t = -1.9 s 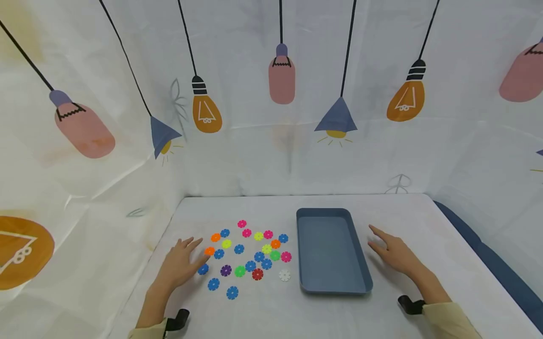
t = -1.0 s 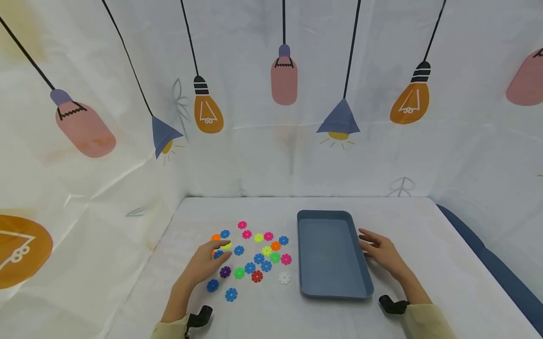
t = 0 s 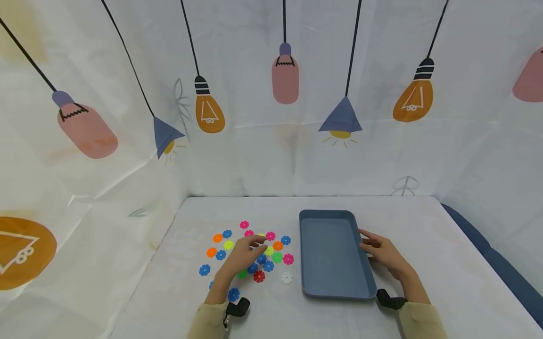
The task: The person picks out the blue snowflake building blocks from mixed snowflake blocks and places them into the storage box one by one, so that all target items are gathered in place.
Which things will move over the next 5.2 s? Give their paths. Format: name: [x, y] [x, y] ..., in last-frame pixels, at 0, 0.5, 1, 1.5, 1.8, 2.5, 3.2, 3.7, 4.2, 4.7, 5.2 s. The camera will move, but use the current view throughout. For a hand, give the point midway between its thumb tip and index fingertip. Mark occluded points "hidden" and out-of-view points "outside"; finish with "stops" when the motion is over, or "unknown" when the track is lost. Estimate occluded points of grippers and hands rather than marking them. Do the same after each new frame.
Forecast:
blue snowflake block: [285, 240] [285, 240] [285, 240] [287, 239] [286, 238] [295, 228] [316, 216] [330, 215] [341, 218] [343, 220] [345, 222]
left hand: [267, 246] [282, 237] [288, 236] [289, 241] [289, 241] [296, 229] [315, 214] [331, 214] [341, 217] [343, 219] [345, 222]

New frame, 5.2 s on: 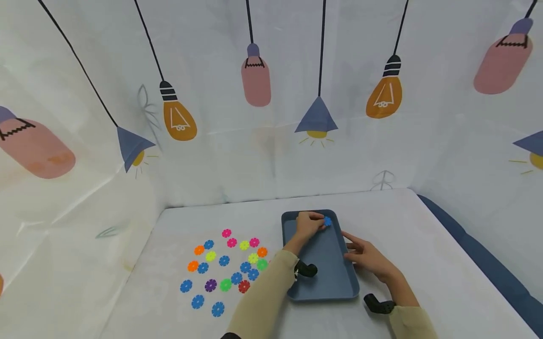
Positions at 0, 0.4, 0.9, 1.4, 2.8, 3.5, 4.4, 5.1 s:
left hand: [327, 222] [328, 223] [327, 224] [328, 224] [320, 223] [288, 232] [252, 254] [242, 269]

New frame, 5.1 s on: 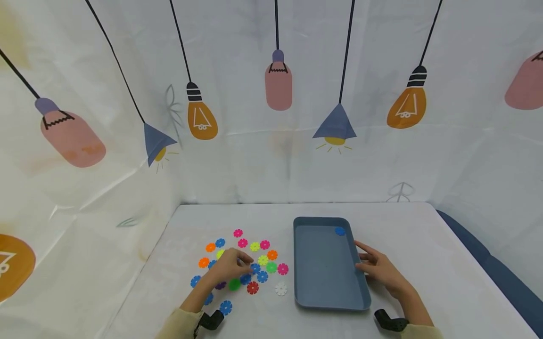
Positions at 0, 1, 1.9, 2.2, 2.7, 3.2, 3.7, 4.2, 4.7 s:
blue snowflake block: [255, 268] [255, 269] [262, 261] [267, 258] [279, 255] [291, 253] [302, 248] [313, 246] [322, 240]
left hand: [253, 270] [256, 273] [260, 264] [267, 260] [279, 257] [291, 254] [301, 248] [313, 244] [322, 239]

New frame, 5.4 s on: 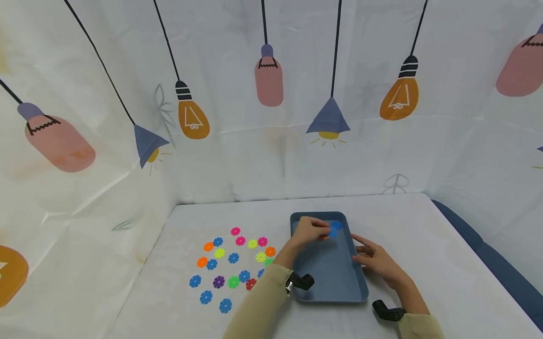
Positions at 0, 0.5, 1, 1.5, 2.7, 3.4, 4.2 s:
left hand: [333, 231] [337, 231] [337, 232] [339, 233] [340, 238] [341, 238] [337, 234]

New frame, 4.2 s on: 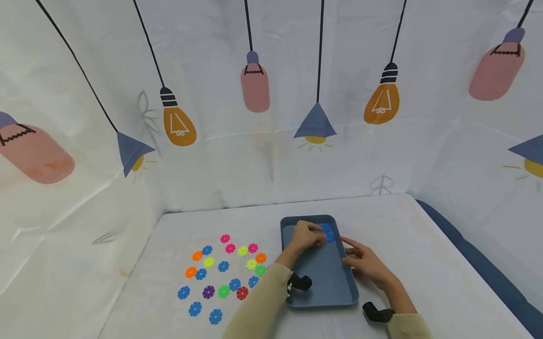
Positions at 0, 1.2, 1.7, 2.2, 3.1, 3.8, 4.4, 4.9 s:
blue snowflake block: [253, 282] [253, 282] [253, 282] [253, 282] [253, 280] [257, 277] [268, 262] [285, 255]
left hand: [327, 237] [272, 258] [257, 275] [252, 283] [253, 286] [257, 280] [267, 264] [284, 256]

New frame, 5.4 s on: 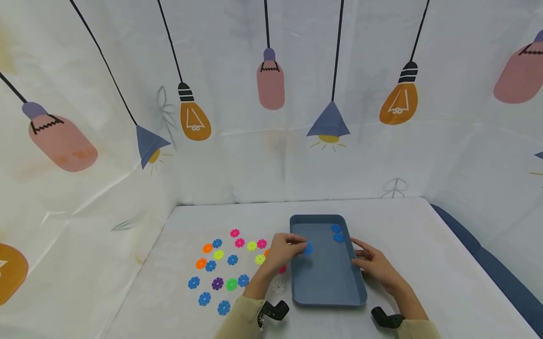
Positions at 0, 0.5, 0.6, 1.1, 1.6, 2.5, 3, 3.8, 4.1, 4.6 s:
blue snowflake block: [307, 249] [321, 243] [323, 243] [331, 241] [337, 241] [339, 244] [341, 247] stops
left hand: [308, 246] [321, 242] [323, 242] [331, 241] [337, 240] [339, 243] [341, 246] stops

